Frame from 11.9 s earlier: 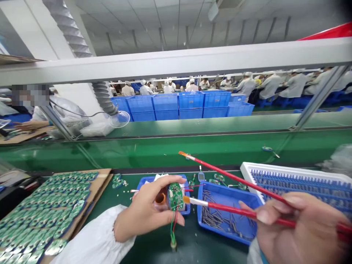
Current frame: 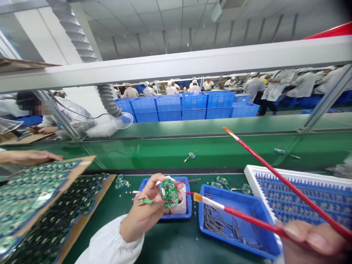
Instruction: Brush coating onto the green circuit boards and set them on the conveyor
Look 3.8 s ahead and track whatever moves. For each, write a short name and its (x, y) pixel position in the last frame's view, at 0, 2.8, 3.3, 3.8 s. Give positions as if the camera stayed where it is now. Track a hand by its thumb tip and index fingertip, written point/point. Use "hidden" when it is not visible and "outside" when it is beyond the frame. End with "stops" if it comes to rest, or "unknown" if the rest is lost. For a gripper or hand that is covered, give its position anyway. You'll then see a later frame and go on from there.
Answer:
green circuit board with wires: (169, 193) (155, 186) (155, 187) (171, 154)
left hand: (163, 198)/(164, 181) (152, 192)/(148, 178) (153, 194)/(148, 179) (173, 154)/(173, 149)

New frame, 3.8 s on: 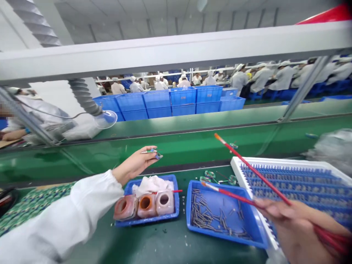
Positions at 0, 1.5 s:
wide-tipped red brush: (267, 182) (298, 191)
fine-tipped red brush: (253, 203) (277, 218)
left hand: (157, 154)/(157, 148) (165, 132)/(166, 131)
right hand: (285, 214)/(280, 212) (285, 223)/(303, 224)

